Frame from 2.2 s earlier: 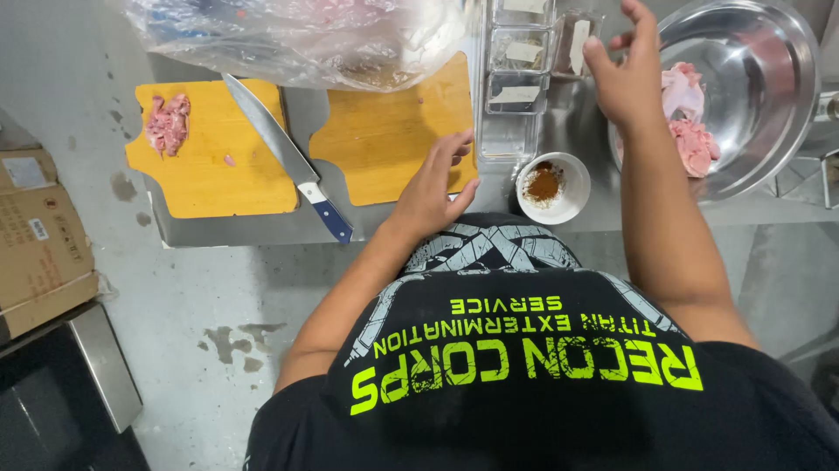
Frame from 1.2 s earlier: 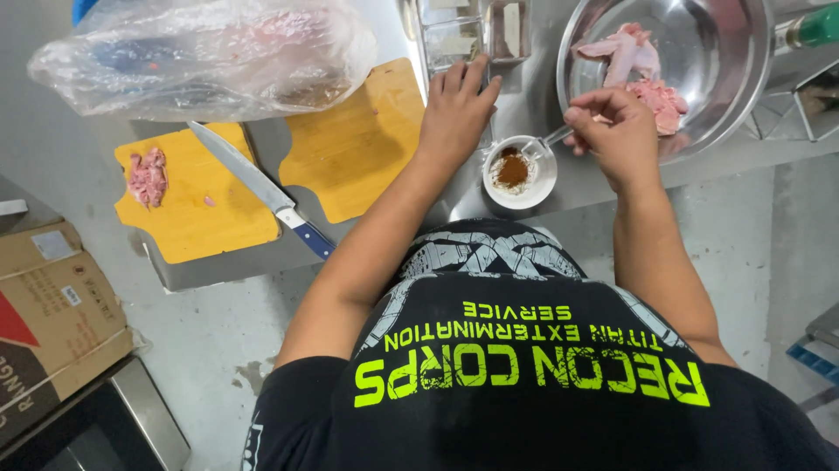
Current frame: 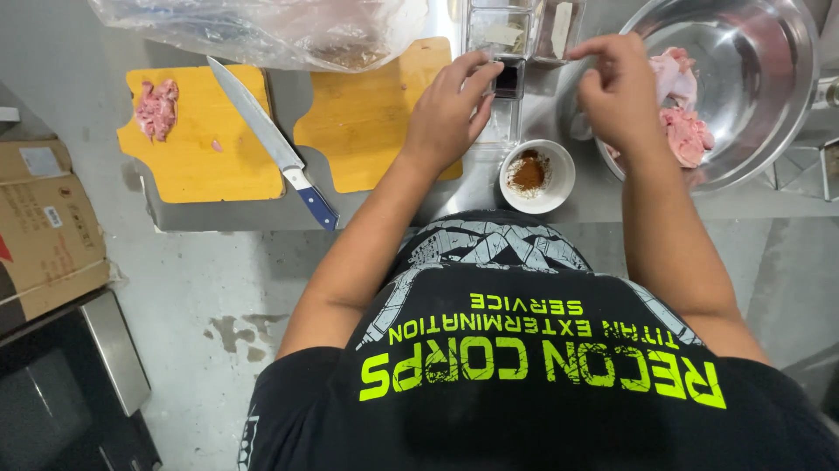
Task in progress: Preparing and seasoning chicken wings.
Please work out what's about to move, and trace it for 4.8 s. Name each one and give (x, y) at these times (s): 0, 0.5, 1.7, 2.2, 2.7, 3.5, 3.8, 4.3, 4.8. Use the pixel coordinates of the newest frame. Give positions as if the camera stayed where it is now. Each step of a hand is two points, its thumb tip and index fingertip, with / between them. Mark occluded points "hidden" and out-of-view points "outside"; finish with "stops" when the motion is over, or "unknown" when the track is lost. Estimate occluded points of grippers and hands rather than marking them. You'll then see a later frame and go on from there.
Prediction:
small clear plastic spoon: (581, 123) hidden (538, 62) hidden hidden hidden hidden hidden hidden
clear labeled lid of dark spice container: (482, 79) (476, 87) (501, 83) stops
clear labeled lid of herb container: (499, 34) (499, 34) (499, 34) hidden hidden (443, 30) (442, 33) (484, 35) (493, 38)
left hand: (489, 97)/(497, 66) (489, 108)/(499, 75) (504, 107)/(509, 70) (496, 41)/(508, 21) (514, 18)/outside (470, 19)/(449, 20) (473, 21)/(449, 26) (511, 36)/(465, 27) (492, 65)/(465, 26)
right hand: (590, 73)/(586, 52) (516, 102)/(527, 97) (548, 72)/(555, 64) (553, 91)/(556, 85) (583, 106)/(570, 92) (533, 20)/outside (518, 38)/(506, 0) (515, 31)/outside (538, 39)/(558, 4)

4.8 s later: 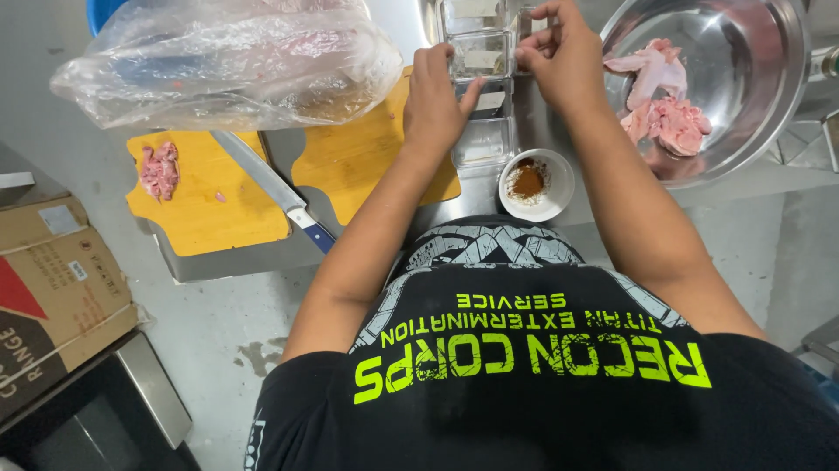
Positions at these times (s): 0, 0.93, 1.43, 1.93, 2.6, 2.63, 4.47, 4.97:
clear container of brown spice: hidden (525, 38) (559, 30) outside stops
clear labeled lid of herb container: (477, 58) hidden hidden (503, 25) stops
left hand: (480, 82)/(449, 49) (499, 108)/(491, 57) (495, 40)/(463, 4) (479, 9)/outside (489, 33)/(449, 10) (488, 28)/(447, 7) (473, 35)/outside (476, 43)/outside
right hand: (523, 51)/(538, 16) (521, 91)/outside (544, 73)/outside (541, 97)/(529, 39) (540, 104)/(522, 67) (542, 102)/(525, 65) unknown

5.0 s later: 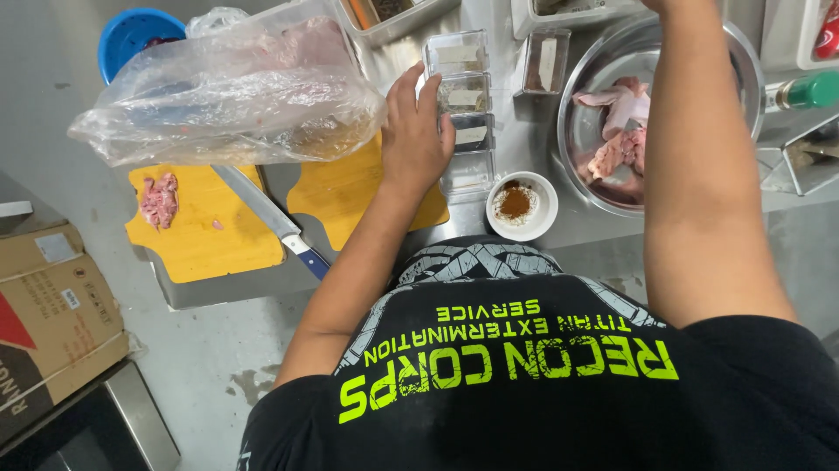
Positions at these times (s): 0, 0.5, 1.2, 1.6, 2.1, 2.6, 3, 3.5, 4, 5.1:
plastic bag of dried green herbs: hidden (535, 28) (471, 178) (476, 177) (477, 177) (486, 179) (489, 186) (490, 181) (493, 178) (490, 173)
left hand: (445, 119)/(436, 78) (480, 123)/(463, 91) (474, 203)/(460, 157) (477, 204)/(466, 159) (477, 206)/(468, 162) (483, 212)/(475, 161) (470, 211)/(465, 175) (470, 201)/(469, 168) (471, 200)/(471, 166) (464, 196)/(464, 166)

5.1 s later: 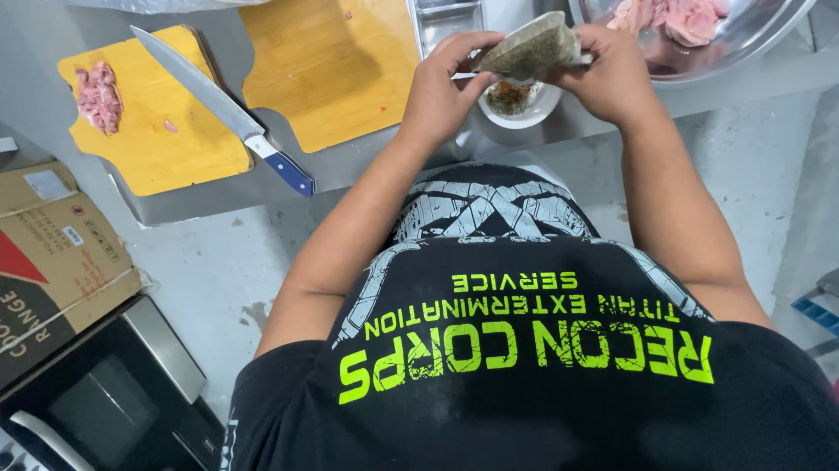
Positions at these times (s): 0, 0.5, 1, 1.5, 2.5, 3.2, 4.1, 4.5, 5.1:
plastic bag of dried green herbs: (531, 50) (530, 47) (530, 46) (526, 43) (519, 61) (516, 55) (529, 76) (529, 66) (525, 74)
left hand: (495, 79)/(500, 35) (491, 78)/(496, 36) (489, 75)/(494, 35) (486, 73)/(490, 33) (483, 85)/(487, 51) (475, 77)/(478, 46) (491, 97)/(497, 70) (490, 92)/(493, 66) (487, 92)/(491, 68)
right hand: (543, 75)/(553, 57) (538, 77)/(545, 56) (539, 80)/(546, 54) (535, 76)/(542, 51) (541, 78)/(556, 64) (535, 70)/(547, 52) (550, 90)/(566, 72) stops

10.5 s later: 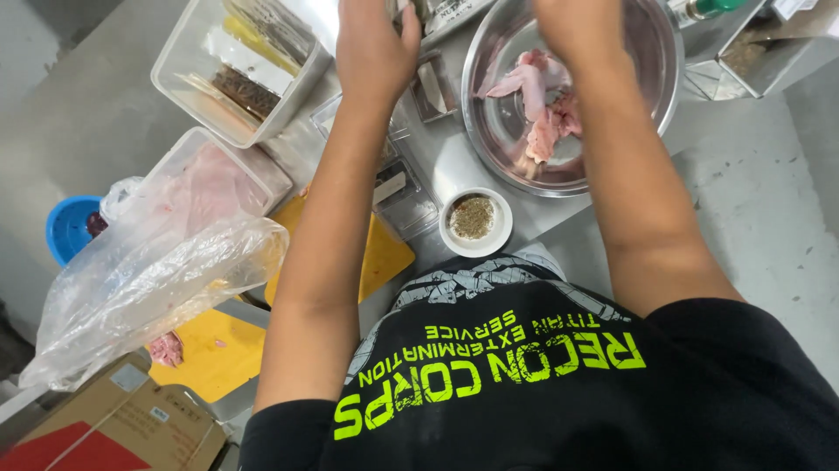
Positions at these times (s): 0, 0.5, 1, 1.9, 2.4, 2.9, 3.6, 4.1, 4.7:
black pepper powder packet: (802, 18) (806, 24) (721, 70) (450, 216) (431, 219) (426, 216) (436, 214) (458, 217) (524, 219)
left hand: (410, 11)/outside (452, 91)/(447, 53) (479, 123)/(482, 102) (458, 166)/(445, 143) (437, 180)/(409, 170) (436, 183)/(410, 176) (440, 181)/(417, 174) (467, 180)/(449, 158) (526, 181)/(517, 147)

